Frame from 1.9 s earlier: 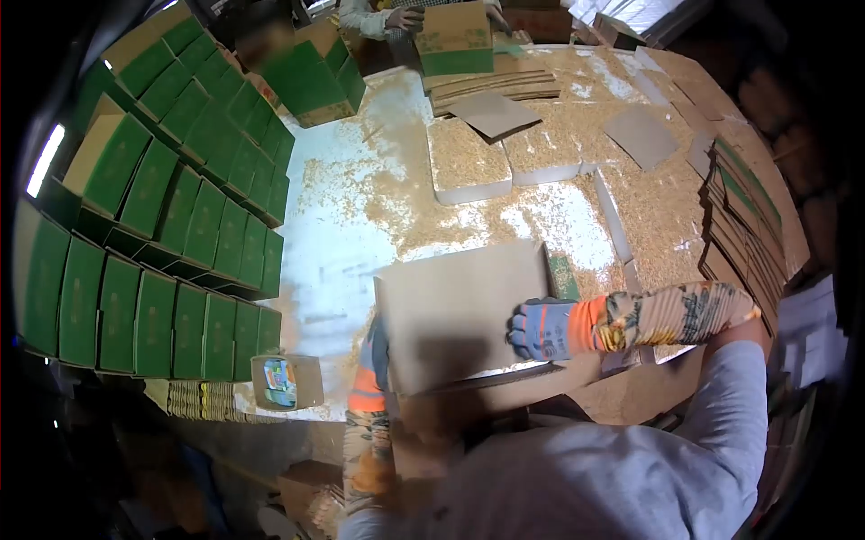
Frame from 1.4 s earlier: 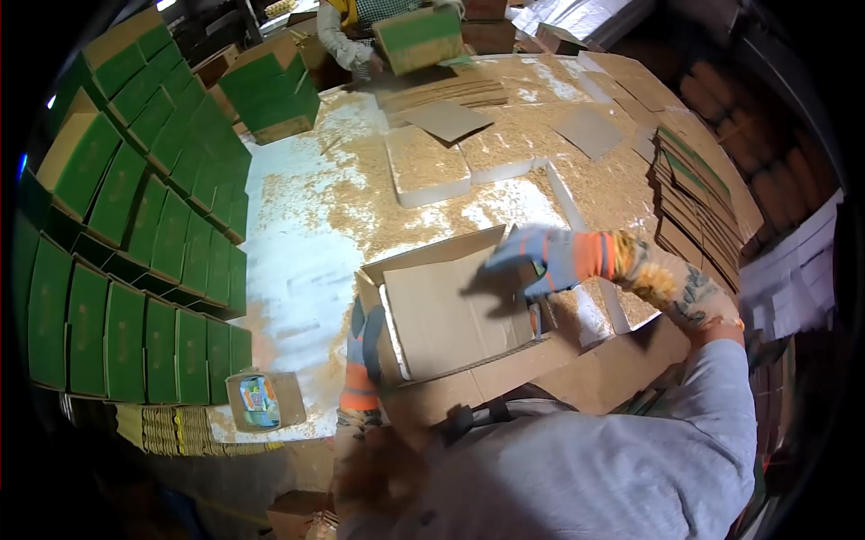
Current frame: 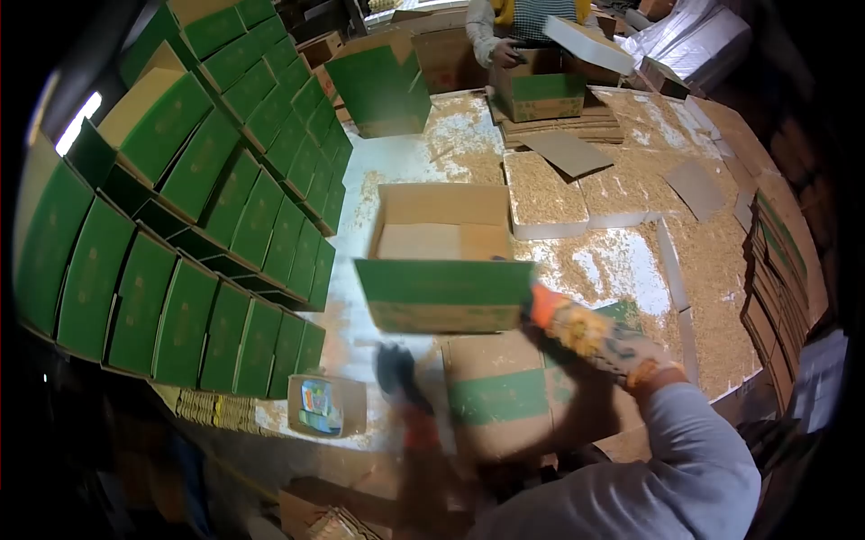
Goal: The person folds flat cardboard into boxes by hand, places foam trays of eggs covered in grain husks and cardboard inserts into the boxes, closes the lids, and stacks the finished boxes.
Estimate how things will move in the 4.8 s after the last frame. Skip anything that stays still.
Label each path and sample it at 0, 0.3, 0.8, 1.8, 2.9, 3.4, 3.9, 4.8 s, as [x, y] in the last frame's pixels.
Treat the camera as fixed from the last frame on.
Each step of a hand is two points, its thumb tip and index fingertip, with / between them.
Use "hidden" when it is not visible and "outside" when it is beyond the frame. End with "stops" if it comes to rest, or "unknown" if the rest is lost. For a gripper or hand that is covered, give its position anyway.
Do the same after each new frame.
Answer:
green and brown cardboard box: [443, 259] [390, 245] stops
green and brown cardboard box: [541, 385] [541, 385] [598, 365] [663, 389] [592, 328] [573, 347] [572, 344] [580, 341]
cardboard insert sheet: [422, 243] [377, 245] [385, 246] stops
foam egg tray with husks: [716, 335] [716, 335] [716, 335] [716, 335] [716, 335] [716, 335] [713, 358] [726, 338]
left hand: [394, 363]/[386, 347] [520, 452]/[523, 417] [532, 428]/[550, 402] [472, 336]/[456, 273] [497, 377]/[479, 355] [499, 314]/[480, 279] [498, 311]/[491, 282] [509, 312]/[500, 283]
right hand: [497, 270]/[491, 260] [437, 261]/[459, 251] [592, 438]/[585, 400] [693, 412]/[698, 397] [648, 372]/[639, 324] [718, 373]/[747, 365] [731, 377]/[750, 375] [754, 377]/[746, 364]

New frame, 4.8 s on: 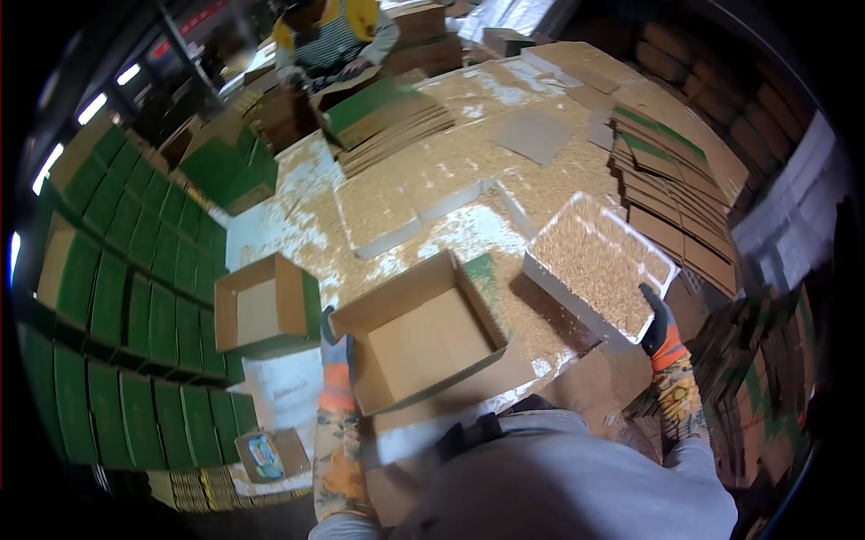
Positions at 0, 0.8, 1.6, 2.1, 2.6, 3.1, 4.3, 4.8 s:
green and brown cardboard box: [416, 332] [427, 359] [419, 336] [419, 336] [419, 336] [419, 336] [416, 333] [419, 325]
cardboard insert sheet: [532, 135] [532, 135] [532, 135] [524, 134] [438, 177] [428, 317] [426, 336] [425, 328]
foam egg tray with husks: [599, 265] [422, 329] [427, 342] [427, 342] [427, 342] hidden hidden hidden
small colorful leaflet: hidden hidden [281, 428] [293, 403] [322, 355] [385, 326] hidden hidden
left hand: [348, 330]/[334, 309] [329, 330]/[326, 317] [303, 421]/[286, 419] [297, 404]/[287, 400] [294, 355]/[290, 347] [397, 358]/[398, 326] [441, 386]/[436, 336] [429, 370]/[420, 327]
right hand: [647, 289]/[635, 280] [464, 316]/[452, 295] [438, 298]/[427, 263] [503, 157]/[522, 138] [493, 200]/[484, 185] [441, 304]/[433, 305] [468, 320]/[454, 266] [478, 278]/[470, 256]

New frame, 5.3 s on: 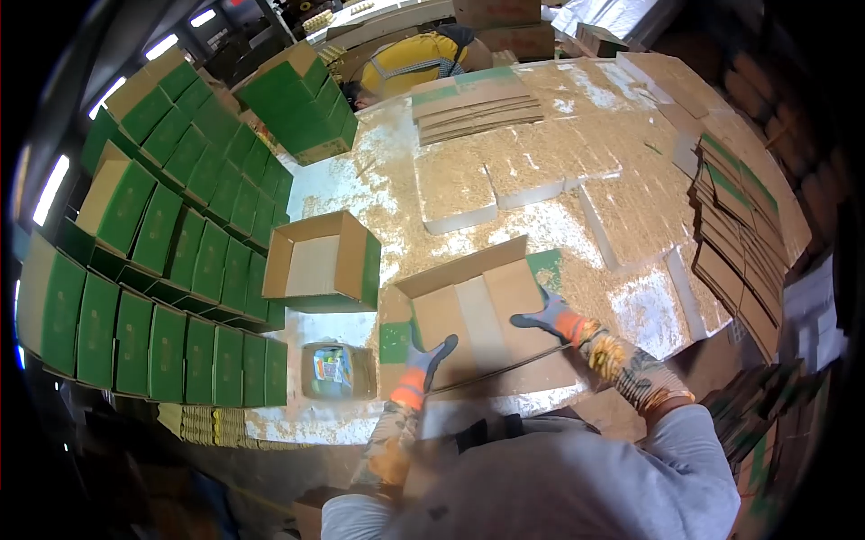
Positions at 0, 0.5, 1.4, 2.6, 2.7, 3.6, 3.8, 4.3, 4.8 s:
green and brown cardboard box: [480, 320] [419, 220] [301, 253] stops
green and brown cardboard box: [507, 378] [507, 378] [458, 316] [466, 345] [464, 338] [452, 343] [454, 329] [471, 294] [478, 291]
cardboard insert sheet: [480, 321] [416, 237] [286, 254] stops
foam egg tray with husks: [635, 219] [635, 219] [635, 219] [635, 219] [635, 219] [635, 219] [635, 219] [635, 219] [610, 262]
left hand: [454, 341]/[424, 315] [285, 294]/[280, 283] [458, 416]/[466, 374] [394, 316]/[386, 281] [381, 314]/[377, 278] [398, 332]/[367, 313] [394, 330]/[385, 332] [404, 306]/[399, 285] [406, 301]/[406, 284]
right hand: [517, 311]/[533, 276] [494, 236]/[475, 232] [472, 369]/[482, 327] [534, 389]/[533, 360] [539, 386]/[543, 363] [489, 372]/[474, 325] [497, 317]/[516, 282] [567, 301]/[562, 270] [626, 258]/[642, 246]

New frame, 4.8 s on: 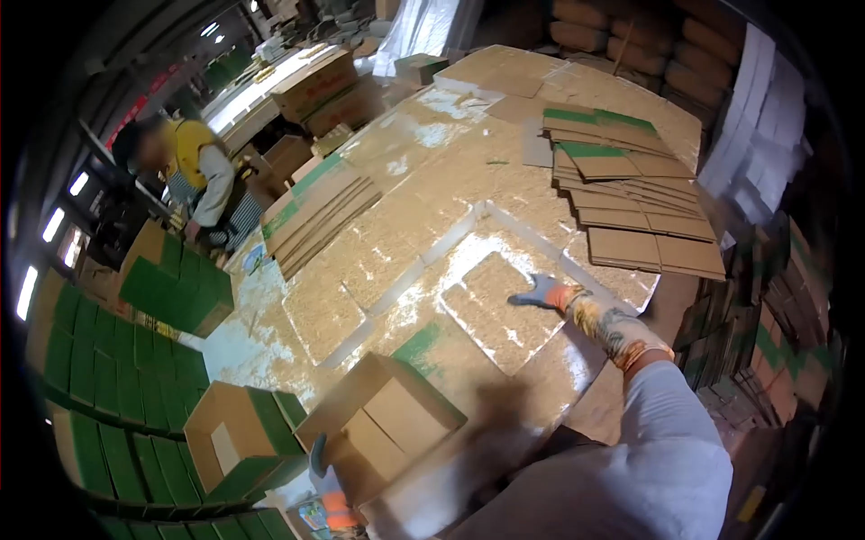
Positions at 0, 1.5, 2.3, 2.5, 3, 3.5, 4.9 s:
green and brown cardboard box: [378, 425] [375, 430] [384, 419] [384, 419] [395, 428] [380, 427] [191, 403]
cardboard insert sheet: [538, 146] hidden [528, 140] [527, 141] [336, 305] [368, 442] [173, 419]
foam egg tray with husks: [503, 308] [377, 436] [389, 420] [389, 420] [389, 420] hidden hidden
small colorful leaflet: [314, 513] [314, 513] [345, 455] [358, 431] [398, 427] hidden hidden
left hand: [330, 455]/[322, 439] [314, 448]/[306, 438] [283, 500]/[283, 498] [335, 442]/[313, 433] [340, 463]/[336, 449] [331, 466]/[316, 448] [223, 501]/[220, 494]
right hand: [512, 303]/[527, 272] [379, 419]/[361, 405] [501, 168]/[515, 152] [514, 160]/[532, 149] [412, 295]/[387, 293] [422, 446]/[417, 440] [235, 392]/[233, 380]

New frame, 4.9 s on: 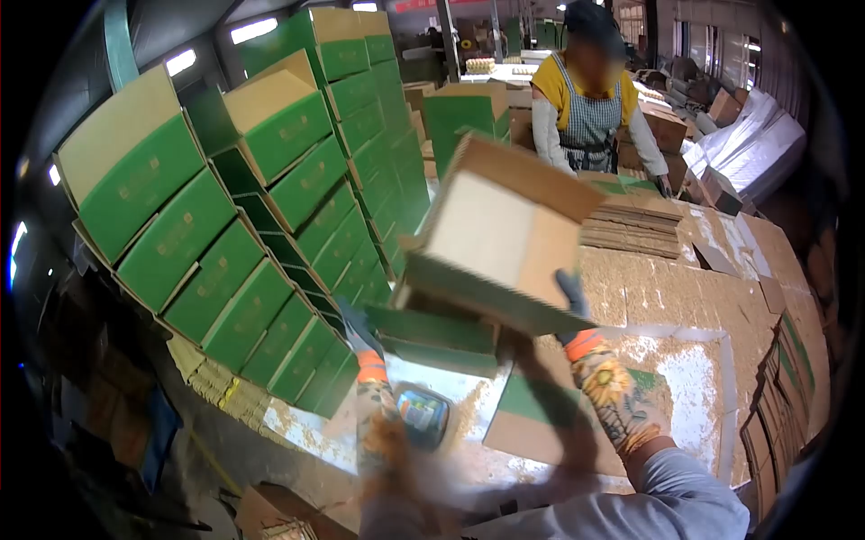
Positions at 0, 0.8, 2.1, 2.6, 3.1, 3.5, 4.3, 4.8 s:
green and brown cardboard box: [503, 236] [418, 263] stops
green and brown cardboard box: [568, 418] [597, 419] [634, 400] [619, 431] [604, 393] [580, 414] [584, 413] [612, 434]
cardboard insert sheet: [484, 227] [426, 263] stops
foam egg tray with husks: [689, 300] [689, 300] [689, 300] [689, 300] [689, 300] [701, 310] [676, 415] [655, 355]
left hand: [345, 313]/[344, 305] [551, 466]/[561, 431] [594, 422]/[605, 405] [570, 421]/[545, 369] [519, 426]/[523, 410] [522, 385]/[520, 368] [530, 383]/[529, 360] [573, 374]/[567, 364]
right hand: [561, 275]/[551, 264] [586, 480]/[606, 433] [641, 448]/[625, 430] [629, 416]/[632, 387] [643, 437]/[651, 396] [688, 324]/[694, 323] [709, 400]/[717, 389] [714, 347]/[705, 314]

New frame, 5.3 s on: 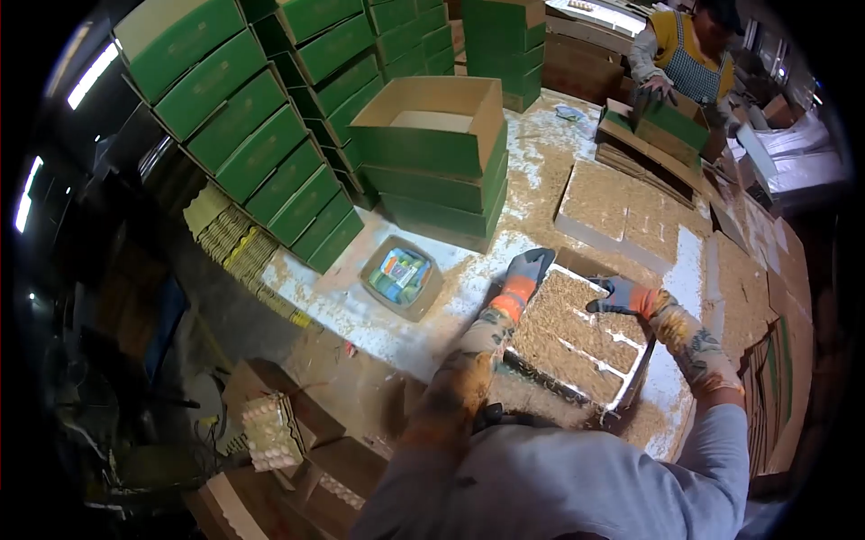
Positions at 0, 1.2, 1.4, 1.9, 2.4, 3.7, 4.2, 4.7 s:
green and brown cardboard box: [574, 344] [638, 333] [638, 333] [638, 333] [583, 326] [601, 318] [591, 327] [627, 188]
cardboard insert sheet: [777, 293] [777, 293] [777, 293] [777, 293] [776, 287] [613, 314] [599, 327] [652, 217]
left hand: [549, 252]/[550, 253] [597, 260]/[591, 237] [613, 264]/[610, 239] [608, 308]/[608, 266] [551, 279]/[544, 281] [564, 268]/[567, 266] [562, 312]/[558, 296] [444, 155]/[461, 138]
right hand: [589, 310]/[583, 282] [737, 317]/[750, 317] [720, 324]/[737, 319] [738, 294]/[751, 291] [768, 291]/[781, 296] [619, 347]/[616, 299] [644, 348]/[646, 335] [671, 239]/[652, 227]

